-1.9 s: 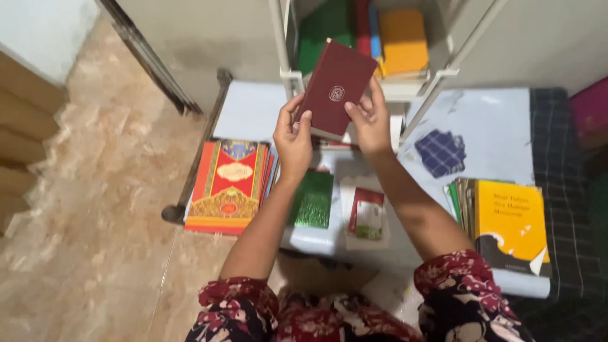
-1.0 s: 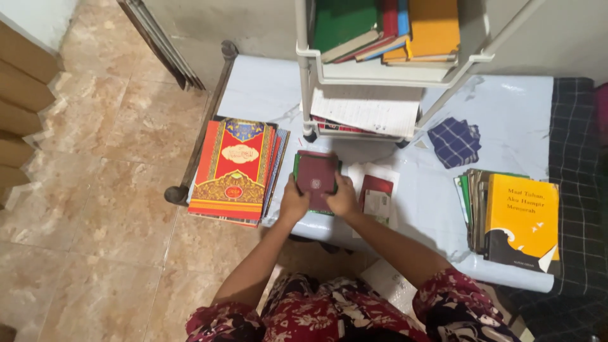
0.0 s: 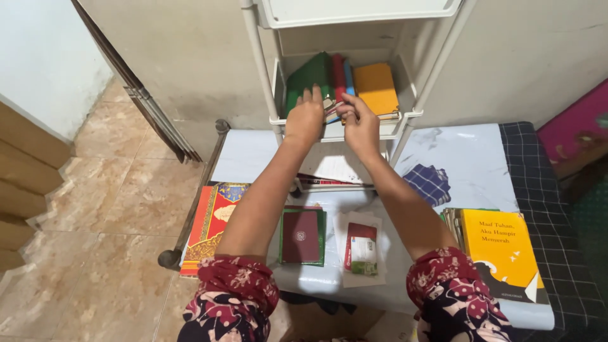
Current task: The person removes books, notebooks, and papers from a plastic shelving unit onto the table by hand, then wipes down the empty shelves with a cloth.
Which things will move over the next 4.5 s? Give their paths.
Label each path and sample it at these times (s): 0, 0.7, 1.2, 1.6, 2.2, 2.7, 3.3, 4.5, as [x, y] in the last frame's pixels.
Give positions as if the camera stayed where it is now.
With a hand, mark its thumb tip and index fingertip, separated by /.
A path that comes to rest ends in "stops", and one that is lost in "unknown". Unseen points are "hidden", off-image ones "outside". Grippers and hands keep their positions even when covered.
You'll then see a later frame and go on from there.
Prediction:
green book with ornate gold cover: [310, 81] [323, 96] [345, 108] [336, 136] [323, 166] [309, 205] [300, 226] [301, 238]
red book with gold medallion: [337, 76] [337, 76] [337, 76] [337, 76] [337, 76] [337, 76] [337, 76] [318, 100]
left hand: [317, 111]/[313, 83] [334, 121]/[331, 101] [338, 141]/[326, 111] [325, 142]/[318, 123] [346, 195]/[330, 166] [306, 200]/[287, 183] [299, 212]/[279, 190] [332, 116]/[332, 101]
right hand: [350, 112]/[344, 95] [349, 87]/[333, 96] [372, 126]/[367, 101] [366, 143]/[367, 112] [348, 162]/[338, 152] [326, 176]/[324, 178] [307, 204]/[315, 186] [342, 111]/[340, 94]

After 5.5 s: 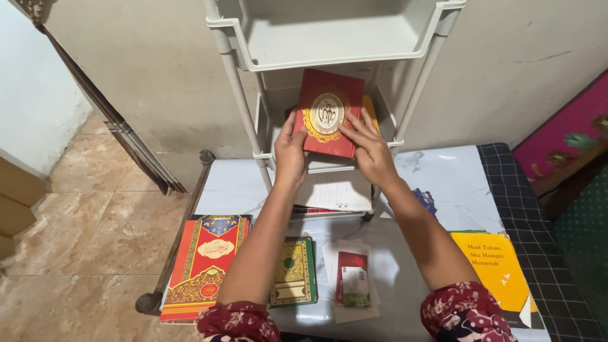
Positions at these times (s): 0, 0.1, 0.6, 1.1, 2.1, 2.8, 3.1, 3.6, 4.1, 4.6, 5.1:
red book with gold medallion: [329, 113] [324, 115] [322, 127] [300, 202] [279, 248] [275, 275] stops
blue and brown book: [297, 140] [297, 140] [297, 140] [297, 140] [297, 140] [297, 131] [302, 134] [308, 119] [312, 151] [313, 189] [313, 187]
left hand: [304, 127]/[298, 110] [298, 125]/[294, 110] [304, 123]/[304, 105] [285, 200]/[277, 181] [279, 247]/[274, 242] [310, 138]/[282, 126] [305, 138]/[286, 131] [305, 136]/[288, 118] [299, 155]/[289, 133] [294, 149]/[286, 127] [324, 159]/[315, 139]
right hand: [363, 149]/[340, 126] [360, 153]/[333, 131] [357, 127]/[356, 114] [327, 201]/[329, 189] [293, 254]/[294, 241] [320, 132]/[329, 123] [319, 138]/[329, 128] [338, 135]/[349, 107] [339, 154]/[359, 123] [354, 158]/[357, 130] [321, 196]/[322, 182]

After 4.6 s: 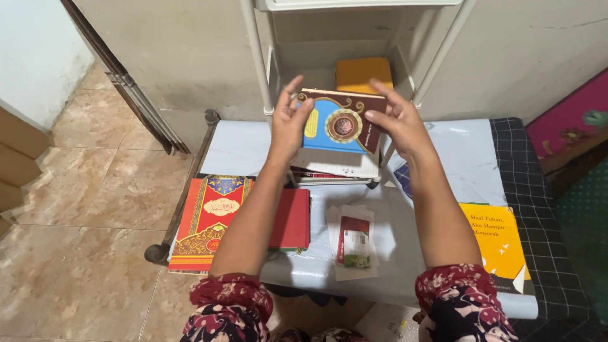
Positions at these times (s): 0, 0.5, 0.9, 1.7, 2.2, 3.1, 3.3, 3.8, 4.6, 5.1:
blue and brown book: [340, 123] [347, 113] [308, 165] [286, 209] [301, 213] [301, 213] [301, 213] [301, 213] [301, 213] hidden
yellow-orange book with medallion: [363, 75] [363, 75] [363, 75] [363, 75] [364, 83] [352, 68] [365, 89] [373, 102] [296, 176] [283, 214]
left hand: [310, 101]/[302, 78] [341, 112]/[332, 92] [295, 162]/[293, 136] [291, 195]/[276, 171] [344, 103]/[330, 88] [324, 114]/[326, 96] [338, 133]/[344, 111] [315, 127]/[311, 104] [276, 174]/[280, 159] [265, 209]/[261, 199]
right hand: [371, 113]/[375, 85] [336, 150]/[339, 134] [325, 171]/[343, 141] [304, 205]/[306, 185] [366, 115]/[372, 101] [398, 90]/[395, 73] [370, 101]/[362, 85] [380, 98]/[388, 82] [314, 165]/[332, 136] [296, 201]/[305, 183]

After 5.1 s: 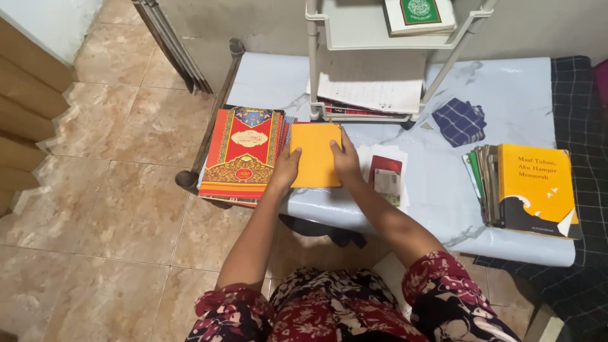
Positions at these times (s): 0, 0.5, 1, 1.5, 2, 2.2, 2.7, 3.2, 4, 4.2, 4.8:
white book with green emblem: [419, 11] [419, 11] [420, 8] [412, 3] [407, 41] [406, 59] [381, 99] [339, 127] [325, 160] stops
left hand: [298, 149]/[293, 140] [351, 111]/[337, 79] [400, 30]/[386, 15] [389, 20]/[385, 8] [377, 58]/[374, 40] [384, 70]/[372, 42] [355, 106]/[368, 108] [329, 133]/[315, 105] [371, 104]/[363, 71] [401, 32]/[392, 14] [410, 11]/[408, 19]
right hand: [329, 143]/[338, 126] [379, 97]/[375, 88] [410, 42]/[414, 22] [419, 41]/[428, 17] [439, 53]/[457, 26] [438, 65]/[450, 38] [378, 136]/[377, 124] [362, 130]/[372, 103] [384, 97]/[379, 82] [410, 51]/[408, 30] [411, 47]/[422, 16]

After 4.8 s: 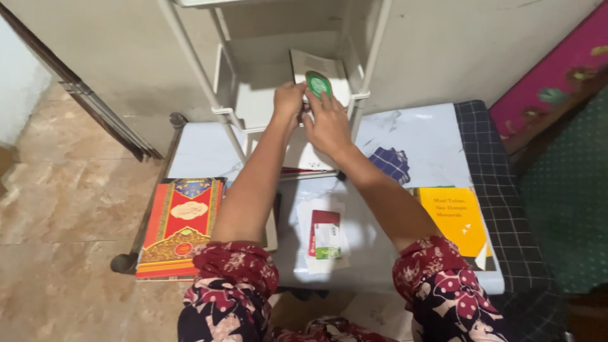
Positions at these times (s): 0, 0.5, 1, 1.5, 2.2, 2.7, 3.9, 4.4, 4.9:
white book with green emblem: [319, 80] [282, 96] [266, 141] [256, 173] [249, 204] [248, 210] [248, 210] [248, 210] hidden
white book with green emblem: hidden [319, 78] [319, 78] [319, 78] [319, 78] [319, 78] [322, 74] [278, 130] [256, 201]
left hand: [304, 82]/[307, 87] [258, 114]/[261, 104] [253, 140]/[278, 140] [233, 182]/[231, 165] [237, 196]/[226, 183] [275, 161]/[261, 132] [290, 101]/[288, 85] [236, 170]/[235, 156] [229, 234]/[217, 219]
right hand: [304, 116]/[308, 90] [310, 108]/[316, 84] [263, 167]/[265, 139] [277, 175]/[281, 145] [257, 200]/[267, 183] [299, 139]/[292, 112] [317, 84]/[341, 60] [283, 142]/[297, 117] [264, 208]/[277, 190]

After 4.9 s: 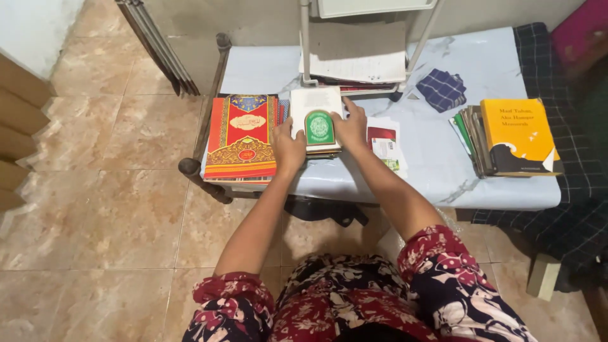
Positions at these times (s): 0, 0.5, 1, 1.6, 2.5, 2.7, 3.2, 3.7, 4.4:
small pile of red cards and paper slips: [383, 149] [383, 149] [377, 145] [368, 140] [354, 146] stops
sheaf of white lined papers: [355, 53] [355, 53] [355, 53] [355, 53] [355, 53] [361, 39] [355, 44] [380, 72] [418, 156]
left hand: [303, 133]/[290, 121] [316, 130]/[298, 105] [374, 157]/[364, 141] [365, 146]/[350, 134] [376, 88]/[356, 84] [376, 80]/[356, 78] [357, 71]/[348, 68] [370, 94]/[358, 77] [388, 184]/[388, 161]
right hand: [334, 114]/[346, 98] [348, 114]/[347, 108] [397, 146]/[404, 136] [380, 146]/[388, 135] [397, 78]/[395, 79] [400, 63]/[396, 66] [374, 78]/[379, 68] [451, 67]/[415, 73] [451, 180]/[448, 162]

